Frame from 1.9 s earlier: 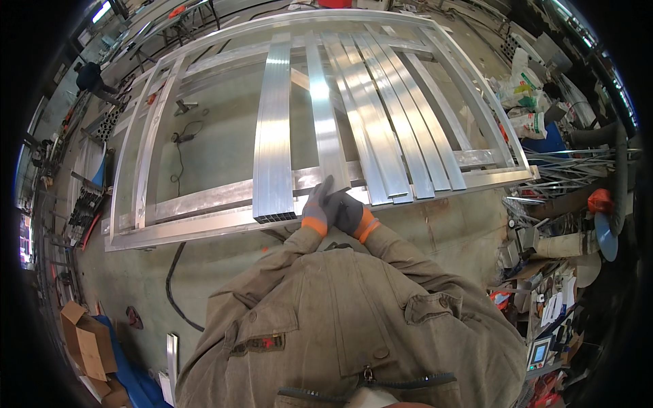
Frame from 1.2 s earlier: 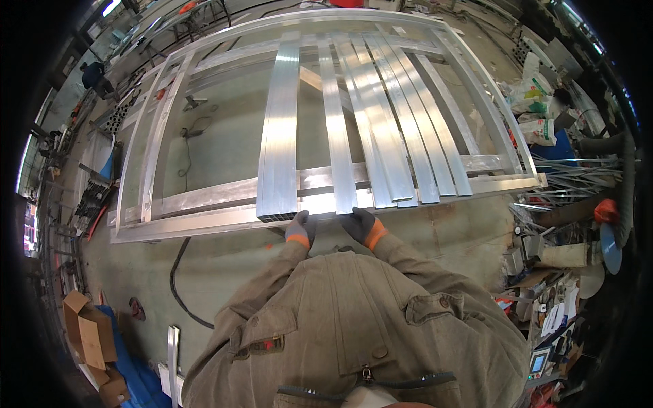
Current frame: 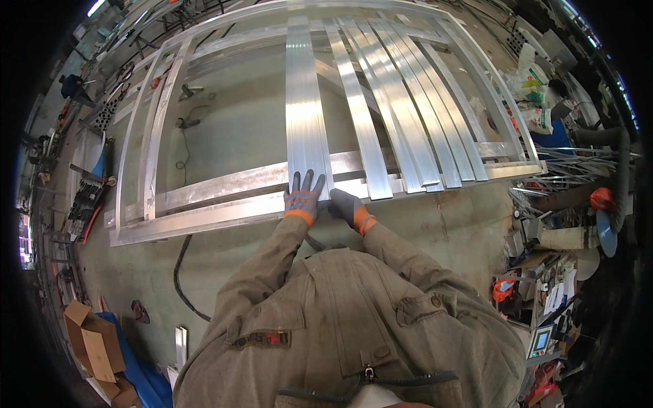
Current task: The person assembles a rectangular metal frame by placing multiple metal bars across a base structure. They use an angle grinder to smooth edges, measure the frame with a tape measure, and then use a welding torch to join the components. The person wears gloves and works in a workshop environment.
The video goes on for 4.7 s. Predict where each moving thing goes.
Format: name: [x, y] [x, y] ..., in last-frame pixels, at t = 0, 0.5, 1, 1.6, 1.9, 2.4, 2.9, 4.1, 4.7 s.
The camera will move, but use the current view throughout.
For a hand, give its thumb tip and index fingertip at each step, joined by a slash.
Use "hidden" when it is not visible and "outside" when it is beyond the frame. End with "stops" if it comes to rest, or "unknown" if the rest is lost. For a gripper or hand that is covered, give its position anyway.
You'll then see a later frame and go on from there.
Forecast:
bundle of aluminium bars: [304, 107] [301, 106] [304, 98] [309, 95] [310, 88] [316, 86] [307, 96] [275, 95] [256, 87]
narrow aluminium tube: hidden [329, 109] [354, 96] [485, 113] [505, 126] [503, 136] [504, 122] stops
left hand: [323, 205]/[322, 176] [324, 204]/[321, 176] [324, 207]/[318, 178] [317, 209]/[311, 179] [313, 211]/[308, 180] [313, 212]/[306, 183] [307, 203]/[273, 181] [255, 162]/[274, 142] [236, 145]/[254, 125]
right hand: [330, 198]/[329, 200] [349, 188]/[344, 196] [378, 185]/[379, 171] [468, 195]/[470, 196] [485, 195]/[487, 197] [485, 206]/[492, 209] [442, 180]/[454, 168] [296, 176]/[307, 147] [272, 157]/[284, 115]

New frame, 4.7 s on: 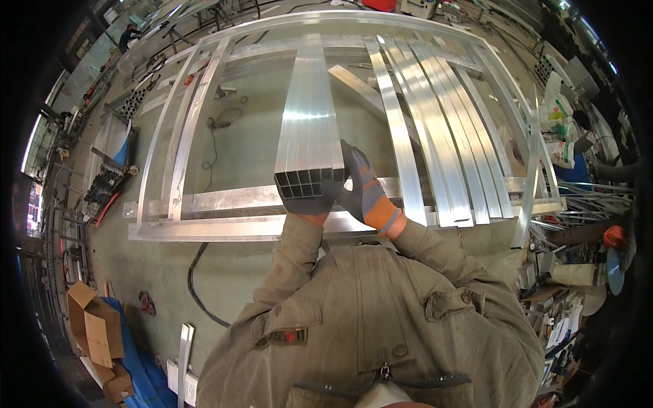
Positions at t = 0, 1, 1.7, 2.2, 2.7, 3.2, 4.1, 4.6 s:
bundle of aluminium bars: [309, 107] [311, 136] [314, 129] [313, 129] [312, 128] [312, 131] [316, 129] [328, 132]
flat aluminium bar: hidden hidden [337, 135] [346, 132] [364, 131] [359, 129] [379, 129] [382, 132]
left hand: [284, 166]/[304, 147] [307, 205]/[322, 196] [299, 213]/[321, 210] [291, 216]/[316, 209] [291, 218]/[311, 213] [293, 219]/[311, 215] [310, 222]/[315, 223] [329, 213]/[335, 216]
right hand: [325, 185]/[340, 143] [325, 218]/[333, 197] [351, 210]/[342, 213] [362, 216]/[359, 214] [378, 212]/[375, 216] [373, 225]/[368, 226] [374, 234]/[374, 249] [341, 215]/[343, 210]

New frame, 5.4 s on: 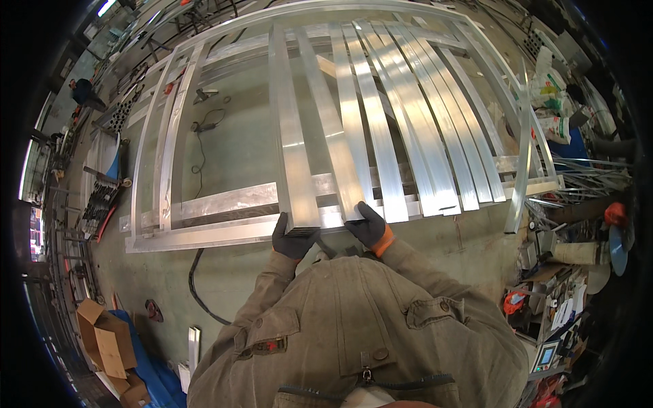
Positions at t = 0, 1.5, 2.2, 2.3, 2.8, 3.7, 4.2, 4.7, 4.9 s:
bundle of aluminium bars: [290, 133] [287, 133] [279, 134] [279, 135] [291, 131] [279, 135] [273, 133] [289, 129] [291, 131]
flat aluminium bar: [331, 124] [316, 133] [329, 126] [330, 127] [334, 124] [331, 123] hidden hidden hidden
flat aluminium bar: hidden hidden hidden hidden hidden [312, 128] [333, 125] [380, 124] [376, 128]
left hand: [283, 214]/[301, 205] [281, 212]/[300, 203] [268, 217]/[285, 206] [267, 216]/[285, 206] [300, 214]/[308, 216] [278, 212]/[290, 203] [285, 217]/[292, 208] [290, 204]/[307, 203] [294, 203]/[311, 203]
right hand: [360, 205]/[349, 204] [335, 213]/[324, 210] [346, 207]/[338, 210] [348, 204]/[337, 209] [345, 206]/[328, 211] [348, 201]/[327, 202] [358, 211]/[354, 202] [393, 212]/[376, 207] [358, 232]/[347, 230]

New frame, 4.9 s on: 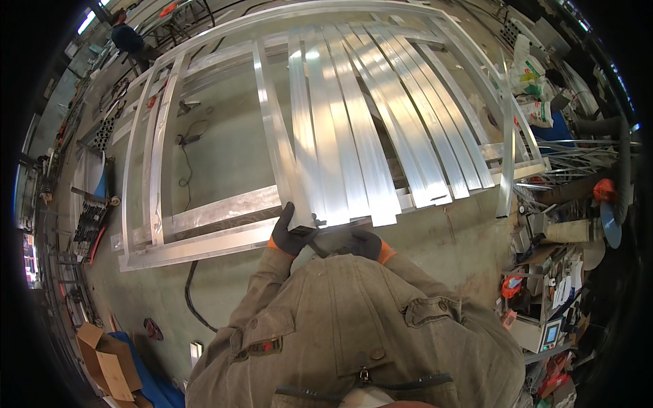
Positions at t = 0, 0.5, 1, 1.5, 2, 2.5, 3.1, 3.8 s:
bundle of aluminium bars: [278, 135] [286, 131] [274, 134] [261, 137] [279, 134] [301, 125] stops
flat aluminium bar: hidden hidden [309, 135] [321, 138] [347, 133] [383, 124] [409, 117] [424, 116]
narrow aluminium tube: hidden hidden hidden hidden hidden [316, 131] [335, 124] [354, 108]
left hand: [288, 205]/[304, 204] [309, 201]/[317, 211] [276, 210]/[302, 202] [253, 212]/[296, 203] [295, 204]/[310, 211] [334, 220]/[332, 216] [355, 202]/[353, 217] [374, 206]/[351, 210]
right hand: [354, 229]/[342, 228] [318, 228]/[305, 215] [338, 213]/[323, 210] [367, 218]/[344, 217] [379, 215]/[361, 214] [421, 195]/[398, 191] [418, 189]/[432, 176] [444, 185]/[446, 177]

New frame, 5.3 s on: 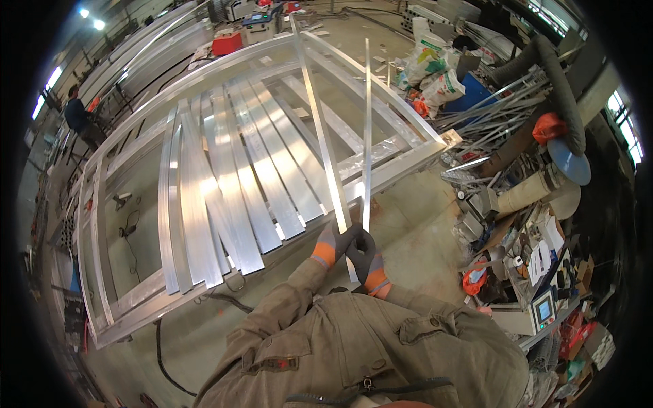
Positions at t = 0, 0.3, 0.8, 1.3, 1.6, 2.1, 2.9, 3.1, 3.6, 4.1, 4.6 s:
narrow aluminium tube: [367, 143] [367, 143] [369, 123] [368, 135] [372, 137] [372, 132] [359, 196] [333, 215] [213, 291] [182, 358] [152, 377]
narrow aluminium tube: [320, 128] [374, 126] [395, 121] [371, 139] [372, 141] [374, 135] [362, 198] [334, 221] [215, 301] [182, 355] [151, 376]
left hand: [357, 225]/[348, 215] [352, 216]/[337, 208] [363, 216]/[351, 217] [359, 220]/[356, 221] [367, 220]/[361, 224] [374, 212]/[356, 215] [338, 305]/[328, 294] [308, 330]/[296, 319] [244, 378]/[232, 377] [227, 393]/[219, 403] [165, 393]/[175, 393]
right hand: [347, 245]/[355, 230] [384, 229]/[393, 218] [397, 211]/[401, 204] [362, 231]/[364, 222] [368, 230]/[367, 221] [383, 220]/[376, 219] [378, 156]/[368, 166] [348, 155]/[337, 164] [195, 210]/[194, 217] [127, 296]/[133, 306] [119, 353]/[127, 360]

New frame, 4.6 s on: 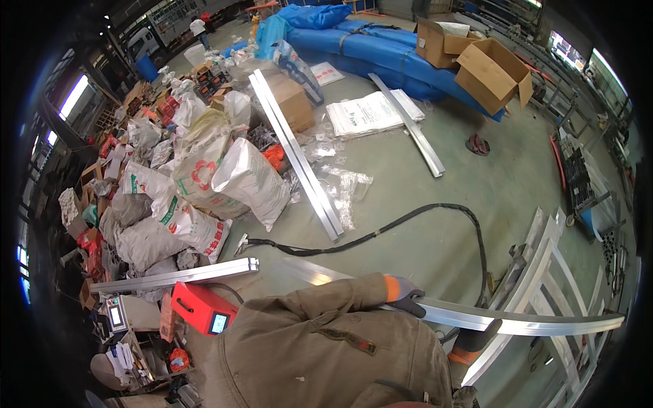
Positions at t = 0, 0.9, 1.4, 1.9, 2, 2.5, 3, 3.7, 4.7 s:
narrow aluminium tube: [449, 315] [548, 224] [576, 231] [582, 199] [583, 197] [590, 216] [597, 235] [596, 282] [593, 301]
narrow aluminium tube: [449, 319] [547, 226] [575, 232] [580, 199] [582, 197] [589, 215] [597, 234] [596, 280] [592, 303]
left hand: [421, 317]/[418, 299] [512, 190]/[518, 180] [537, 172]/[542, 169] [560, 156]/[566, 158] [565, 159]/[571, 160] [585, 180]/[591, 183] [603, 224]/[607, 230] [600, 284]/[599, 292] [594, 299]/[592, 304]
right hand: [501, 323]/[494, 307] [560, 235]/[555, 230] [578, 214]/[573, 213] [587, 196]/[583, 197] [589, 199]/[585, 199] [595, 214]/[591, 218] [598, 235]/[596, 237] [589, 269]/[590, 271] [551, 310]/[548, 308]

